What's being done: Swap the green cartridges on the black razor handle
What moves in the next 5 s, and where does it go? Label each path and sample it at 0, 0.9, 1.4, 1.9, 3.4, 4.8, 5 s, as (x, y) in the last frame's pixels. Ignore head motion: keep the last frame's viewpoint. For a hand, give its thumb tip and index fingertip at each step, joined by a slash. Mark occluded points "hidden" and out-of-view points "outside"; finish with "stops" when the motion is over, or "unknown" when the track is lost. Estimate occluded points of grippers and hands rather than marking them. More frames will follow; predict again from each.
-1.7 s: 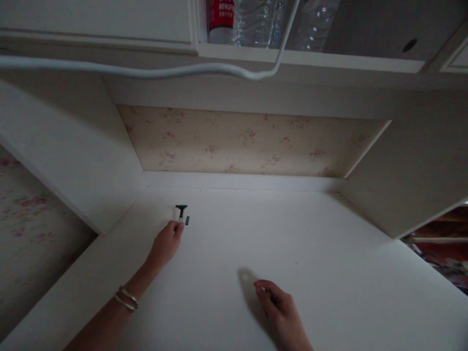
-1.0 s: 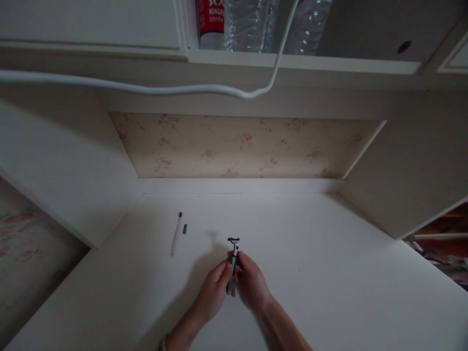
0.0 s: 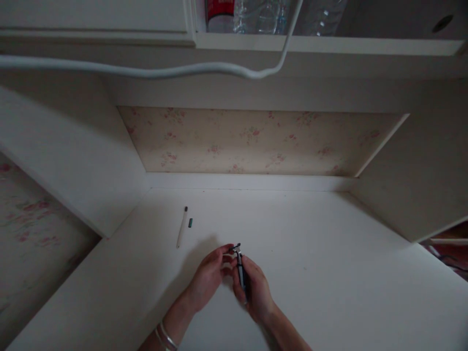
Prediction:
black razor handle: (242, 273) (239, 279) (239, 277) (242, 271) (238, 236) stops
green razor cartridge: (235, 247) (231, 254) (230, 252) (216, 240) (225, 256) stops
left hand: (223, 253)/(233, 246) (224, 256)/(235, 251) (224, 256)/(234, 251) (213, 244)/(219, 240) (229, 263)/(222, 250) stops
right hand: (243, 255)/(233, 266) (238, 260)/(232, 274) (237, 259)/(234, 277) (244, 257)/(233, 254) (237, 240)/(235, 234) stops

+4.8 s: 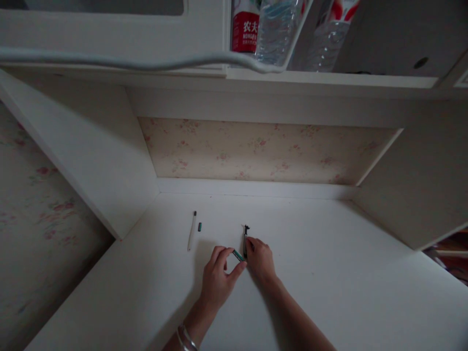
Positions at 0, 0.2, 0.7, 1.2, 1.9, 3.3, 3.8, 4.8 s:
green razor cartridge: (238, 255) (238, 257) (239, 256) (237, 255) (240, 258) (242, 255) (242, 255) (225, 244)
left hand: (241, 263)/(235, 251) (242, 262)/(235, 251) (242, 263)/(236, 251) (241, 261)/(234, 250) (243, 265)/(236, 251) (235, 259)/(238, 254) (235, 258)/(238, 250) (220, 248)/(223, 243)
right hand: (250, 241)/(244, 240) (248, 241)/(244, 240) (244, 242)/(241, 241) (243, 242)/(240, 241) (249, 256)/(243, 260) (248, 262)/(244, 254) (246, 260)/(244, 257) (217, 251)/(211, 252)

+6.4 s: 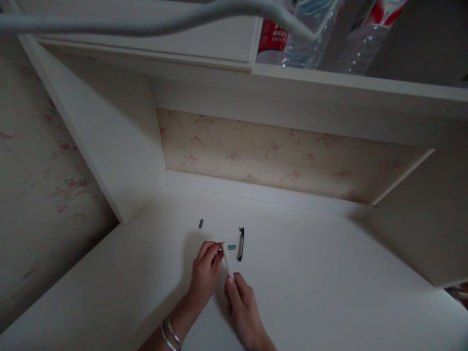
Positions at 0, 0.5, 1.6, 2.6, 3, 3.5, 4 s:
white toothbrush: (229, 265) (236, 262) (231, 274) (230, 276) (234, 272) (235, 272) (238, 270)

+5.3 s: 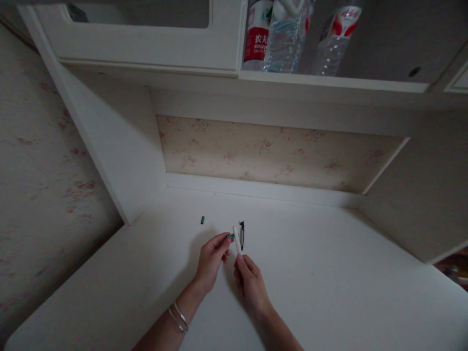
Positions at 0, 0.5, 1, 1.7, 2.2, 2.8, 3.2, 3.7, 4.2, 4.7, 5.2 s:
left hand: (231, 239)/(232, 234) (228, 238)/(228, 233) (228, 239)/(228, 235) (226, 238)/(226, 234) (226, 238)/(225, 233) (228, 239)/(229, 235) (228, 239)/(229, 236) (228, 239)/(228, 236) (227, 240)/(227, 236) (226, 239)/(226, 235) (223, 237)/(222, 233)
right hand: (239, 254)/(236, 269) (239, 254)/(239, 270) (235, 258)/(237, 275) (238, 256)/(237, 271) (237, 258)/(235, 273) (239, 258)/(239, 275) (241, 255)/(245, 274) (238, 258)/(242, 276) stops

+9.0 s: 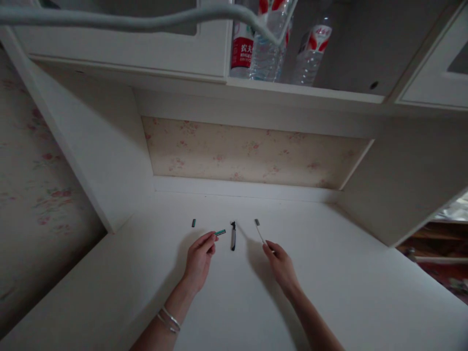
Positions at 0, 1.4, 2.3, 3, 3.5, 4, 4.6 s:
green razor cartridge: (220, 232) (234, 246) (299, 237) (303, 243) stops
white toothbrush: (264, 241) (296, 249) stops
left hand: (216, 238)/(215, 233) (229, 246)/(231, 244) (239, 257)/(237, 256) (239, 257)/(238, 257) (236, 253)/(234, 253) (208, 231)/(207, 229) (196, 227)/(197, 216)
right hand: (269, 244)/(266, 242) (236, 249)/(234, 244) (301, 239)/(299, 239) (303, 243)/(306, 249) (268, 240)/(267, 249) (229, 241)/(230, 235) (244, 238)/(239, 231)

